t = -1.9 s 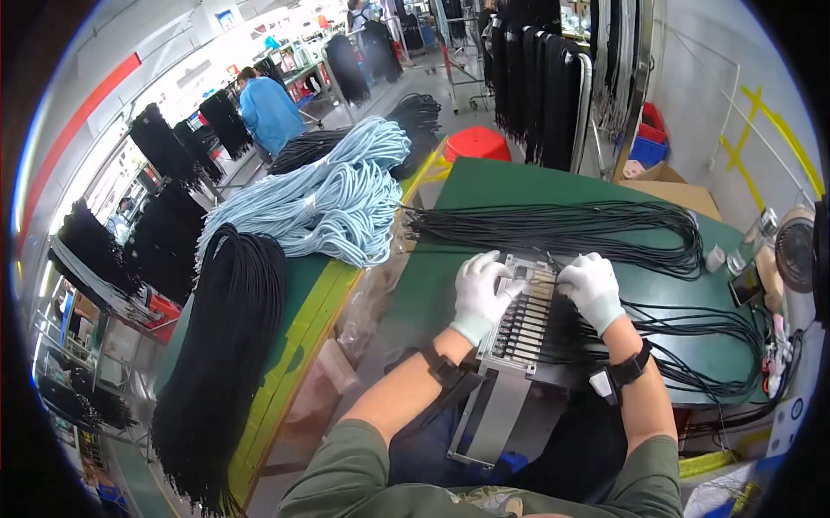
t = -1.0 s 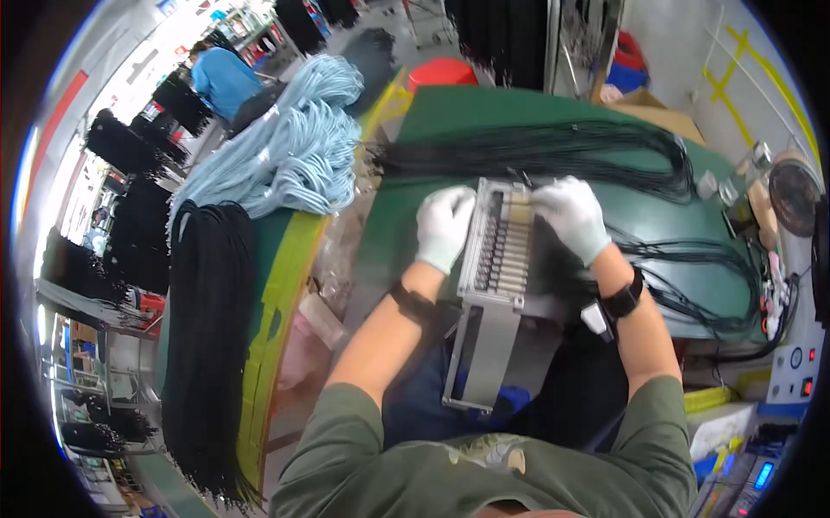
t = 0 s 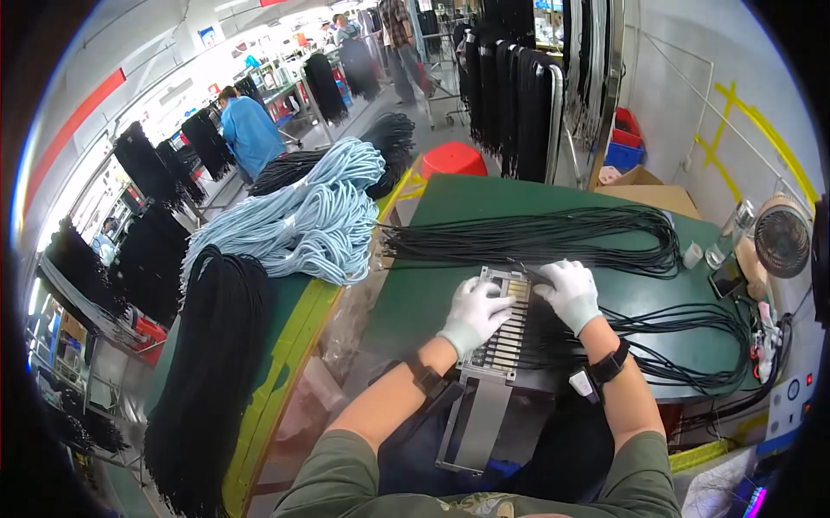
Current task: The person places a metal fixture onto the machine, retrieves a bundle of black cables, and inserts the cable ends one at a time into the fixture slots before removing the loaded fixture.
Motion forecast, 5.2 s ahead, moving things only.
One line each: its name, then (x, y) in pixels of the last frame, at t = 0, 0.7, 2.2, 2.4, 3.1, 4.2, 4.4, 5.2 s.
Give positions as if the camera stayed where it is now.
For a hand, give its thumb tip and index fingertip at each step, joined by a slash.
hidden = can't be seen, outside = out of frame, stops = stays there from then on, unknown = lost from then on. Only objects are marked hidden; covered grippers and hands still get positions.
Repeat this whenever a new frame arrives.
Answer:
looped bundle of black cables: (668, 344) (667, 341) (654, 343) (653, 343) (660, 344) (651, 342) (653, 342) (659, 342)
left hand: (507, 313)/(511, 297) (509, 320)/(513, 309) (486, 292)/(484, 287) (488, 294)/(489, 286) (508, 307)/(511, 294) (486, 287)/(486, 282) (487, 287)/(488, 279) (513, 315)/(518, 291)

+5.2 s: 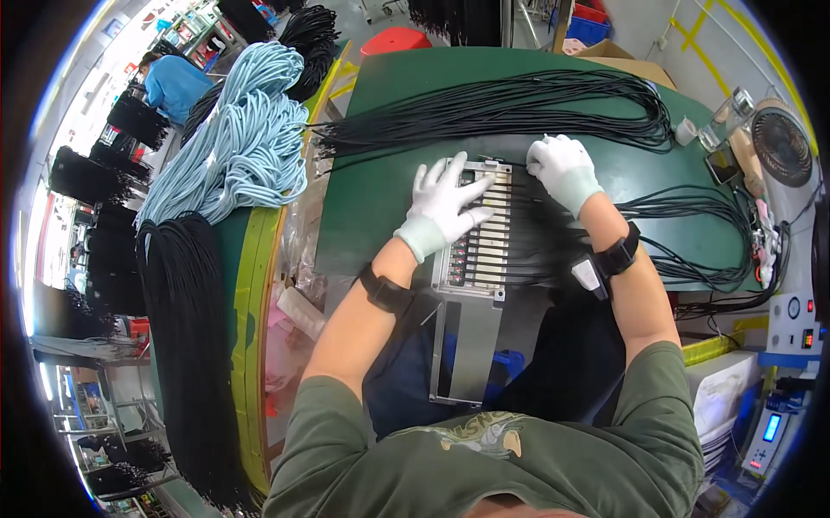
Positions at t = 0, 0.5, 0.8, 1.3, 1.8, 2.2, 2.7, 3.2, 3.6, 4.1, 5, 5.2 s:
slotted metal fixture with hinged lid: hidden hidden hidden hidden hidden hidden hidden hidden hidden (705, 459) (722, 428) (664, 412)
looped bundle of black cables: (669, 238) (660, 242) (661, 237) (663, 240) (662, 239) (662, 240) (658, 271) stops
looped bundle of black cables: hidden hidden hidden hidden hidden hidden hidden hidden hidden hidden (669, 443) (653, 428)
left hand: (485, 204)/(486, 175) (466, 183)/(457, 181) (447, 174)/(440, 171) (444, 177)/(441, 172) (443, 177)/(442, 172) (445, 178)/(443, 170) (445, 178)/(444, 166) (430, 235)/(434, 214) (429, 233)/(432, 215) (383, 222)/(392, 209) (538, 350)/(552, 328) (573, 382)/(593, 343)
right hand: (530, 165)/(535, 161) (497, 189)/(496, 179) (508, 172)/(511, 168) (522, 167)/(526, 166) (520, 165)/(524, 165) (517, 168)/(513, 164) (521, 183)/(503, 171) (478, 360)/(447, 358) (515, 191)/(517, 163) (682, 349)/(691, 333) (743, 451)/(743, 438) (734, 351)/(729, 336)

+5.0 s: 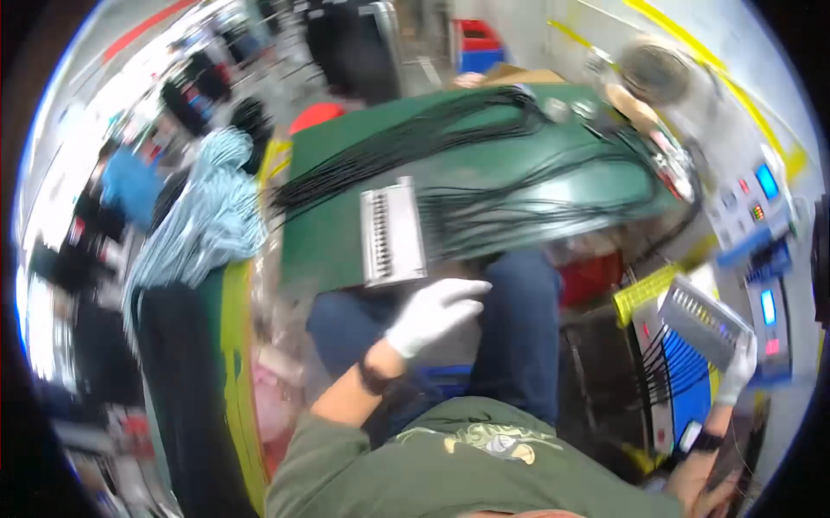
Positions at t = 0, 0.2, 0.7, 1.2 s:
slotted metal fixture with hinged lid: (704, 322) (578, 282) (402, 261) (415, 276)
looped bundle of black cables: (538, 201) (538, 201) (566, 178) (546, 184)
looped bundle of black cables: (664, 369) (634, 358) (504, 307) (497, 318)
left hand: (474, 306)/(481, 288) (509, 315)/(516, 284) (420, 283)/(425, 267) (425, 293)/(426, 276)
right hand: (744, 332)/(738, 325) (659, 243)/(651, 238) (385, 191)/(396, 175) (426, 190)/(439, 173)

